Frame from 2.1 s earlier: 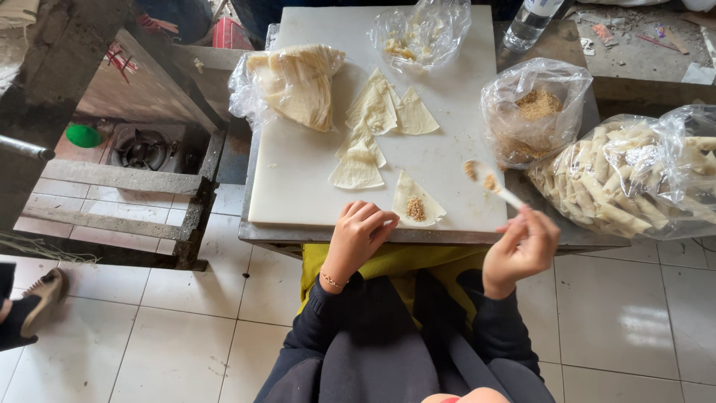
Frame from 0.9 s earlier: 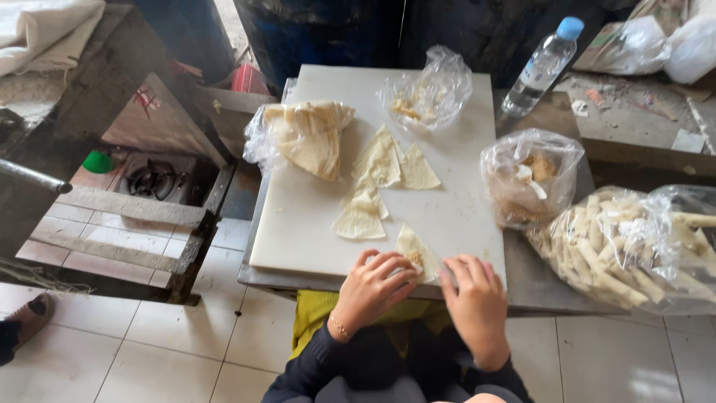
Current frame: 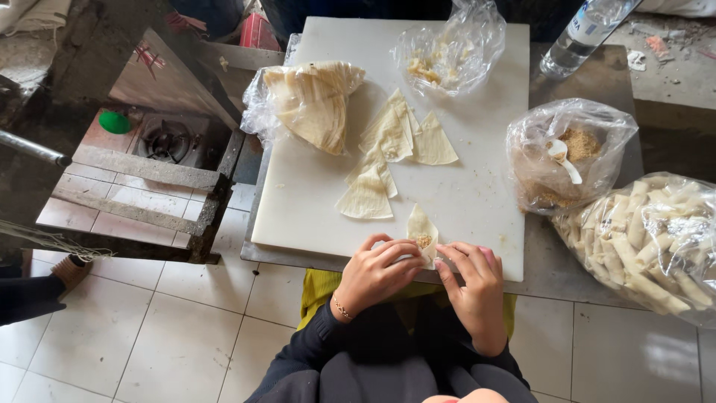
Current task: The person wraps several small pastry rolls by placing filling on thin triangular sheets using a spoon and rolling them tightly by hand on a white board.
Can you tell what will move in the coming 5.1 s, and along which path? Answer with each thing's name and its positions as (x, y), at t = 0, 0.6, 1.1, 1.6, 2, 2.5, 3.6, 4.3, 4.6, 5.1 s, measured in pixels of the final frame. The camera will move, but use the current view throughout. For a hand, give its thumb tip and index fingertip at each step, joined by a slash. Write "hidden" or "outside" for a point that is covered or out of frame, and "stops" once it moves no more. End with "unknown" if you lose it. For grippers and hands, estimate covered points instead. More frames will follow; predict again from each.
left hand: (415, 268)/(420, 261) (417, 262)/(420, 254) (414, 254)/(413, 246) (416, 253)/(416, 246) (419, 253)/(417, 249) (420, 250)/(418, 242) (412, 247)/(419, 232) (414, 242)/(418, 229) (413, 241)/(417, 223) (412, 241)/(419, 220)
right hand: (437, 262)/(441, 246) (437, 263)/(438, 246) (426, 267)/(433, 250) (428, 250)/(434, 247) (427, 256)/(428, 245) (426, 248)/(428, 240) (431, 243)/(425, 233) (432, 244)/(424, 230) (431, 238)/(424, 225) (429, 236)/(425, 223)

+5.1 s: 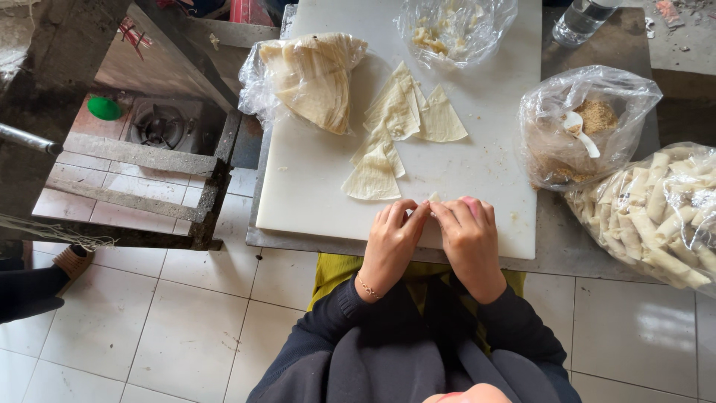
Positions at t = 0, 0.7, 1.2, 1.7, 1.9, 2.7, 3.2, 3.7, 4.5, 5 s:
small white plastic spoon: (581, 133) (581, 133) (581, 133) (581, 133) (581, 133) (581, 133) (581, 133) (596, 119) (593, 119) (588, 114)
thin triangular pastry sheet: (442, 119) (442, 119) (442, 119) (442, 119) (442, 119) (442, 119) (442, 119) (444, 113) (433, 78) (462, 205)
left hand: (420, 221)/(427, 199) (417, 221)/(427, 197) (417, 221)/(427, 196) (416, 222)/(427, 196) (420, 220)/(427, 193) (407, 202)/(408, 181) (428, 137)/(438, 130) (430, 139)/(434, 135) (419, 86)/(414, 84) (434, 222)/(442, 216)
right hand: (438, 215)/(433, 202) (434, 213)/(433, 201) (439, 207)/(434, 194) (440, 207)/(432, 188) (444, 209)/(433, 181) outside (590, 166)/(602, 152) (609, 133)/(609, 128) (607, 133)/(605, 128) (592, 131)/(593, 120)

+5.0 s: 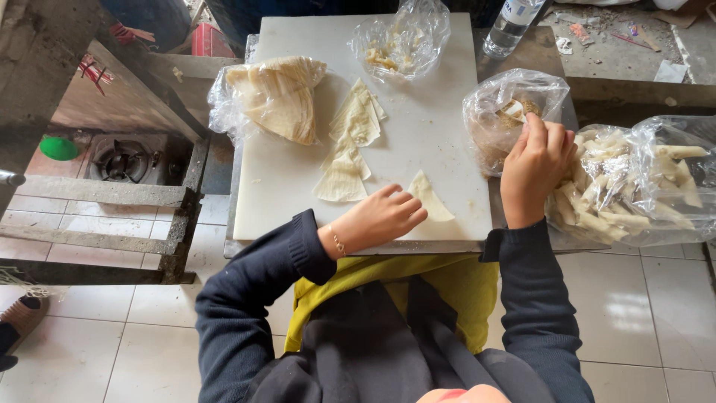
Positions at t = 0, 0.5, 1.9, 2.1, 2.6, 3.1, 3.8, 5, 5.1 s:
small white plastic spoon: (520, 114) (532, 148) (523, 161) (531, 125) (520, 120) stops
thin triangular pastry sheet: (428, 199) (424, 220) (426, 218) (425, 218) (427, 219) (426, 212) (422, 208) stops
left hand: (406, 217)/(412, 211) (394, 230)/(405, 221) (395, 230)/(413, 216) (394, 232)/(417, 218) (396, 234)/(416, 223) (401, 236)/(410, 227) (413, 222)/(416, 214) (408, 224)/(417, 205) (409, 223)/(418, 204)
right hand: (526, 129)/(526, 120) (543, 173)/(544, 161) (536, 201)/(536, 191) (535, 144)/(548, 125) (442, 251)/(445, 236) (418, 244)/(423, 224) (424, 220)/(427, 215) (425, 221)/(424, 210) (428, 220)/(424, 207)

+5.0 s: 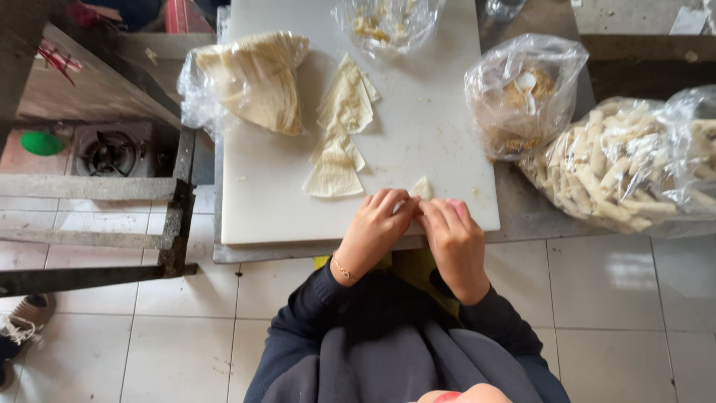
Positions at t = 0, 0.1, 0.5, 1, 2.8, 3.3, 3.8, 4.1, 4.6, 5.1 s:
small white plastic spoon: (528, 91) (528, 91) (528, 91) (528, 91) (528, 91) (528, 91) (540, 101) (517, 97) (524, 98) (535, 146)
thin triangular pastry sheet: (333, 177) (333, 177) (333, 177) (333, 177) (333, 177) (334, 178) (350, 201) (359, 211) stops
left hand: (407, 217)/(416, 197) (408, 215)/(416, 196) (411, 213)/(416, 193) (412, 215)/(418, 192) (324, 203)/(323, 189) (327, 196)/(324, 193) (347, 222)/(345, 218) (351, 235)/(348, 227) (337, 230)/(336, 229) (341, 230)/(339, 229)
right hand: (425, 213)/(424, 202) (428, 211)/(423, 199) (425, 204)/(424, 193) (430, 198)/(427, 191) (652, 192)/(665, 184) (525, 150)/(530, 134) (556, 112)/(555, 108) (526, 106)/(529, 104) (544, 115)/(544, 111) (552, 174)/(556, 168)

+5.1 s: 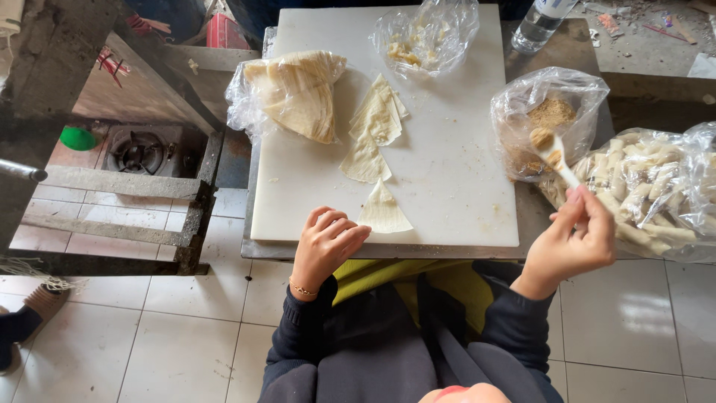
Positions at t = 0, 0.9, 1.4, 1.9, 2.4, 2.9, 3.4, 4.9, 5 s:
small white plastic spoon: (560, 165) (399, 230) (566, 142) (545, 132) stops
left hand: (366, 232)/(365, 231) (366, 236)/(368, 232) (369, 239)/(381, 227) (369, 240)/(378, 230) (368, 241)/(375, 231) (369, 241)/(378, 227) (370, 242)/(376, 233) (381, 215)/(379, 207) (382, 216)/(380, 207)
right hand: (575, 193)/(579, 188) (433, 260)/(423, 251) (579, 174)/(577, 167) (435, 233)/(434, 227) (391, 247)/(387, 224) (391, 243)/(385, 224) (397, 240)/(387, 229) (391, 215)/(396, 213) (390, 216)/(395, 212)

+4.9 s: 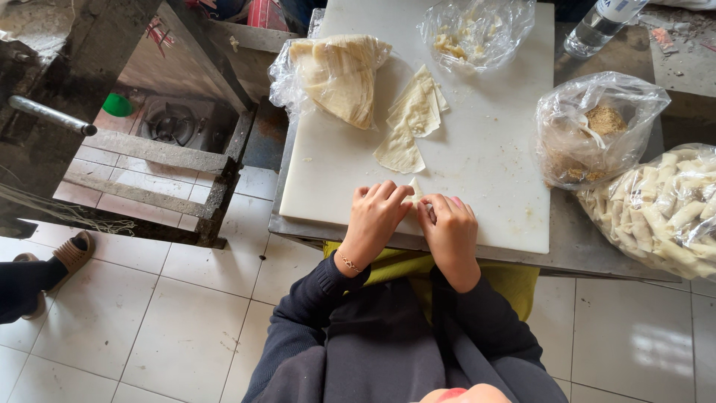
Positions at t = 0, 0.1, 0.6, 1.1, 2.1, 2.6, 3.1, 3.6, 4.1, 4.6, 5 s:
left hand: (410, 203)/(410, 195) (411, 204)/(411, 195) (406, 217)/(407, 211) (404, 218)/(403, 212) (402, 217)/(407, 210) (401, 209)/(405, 197) (402, 205)/(405, 194) (403, 203)/(406, 192) stops
right hand: (420, 204)/(425, 203) (419, 205)/(425, 201) (419, 213)/(414, 201) (417, 218)/(414, 210) (419, 222)/(412, 205) (416, 207)/(415, 199) (419, 208)/(416, 191) (413, 206)/(414, 195) (417, 205)/(415, 195) (419, 203)/(418, 192) (417, 203)/(415, 188)

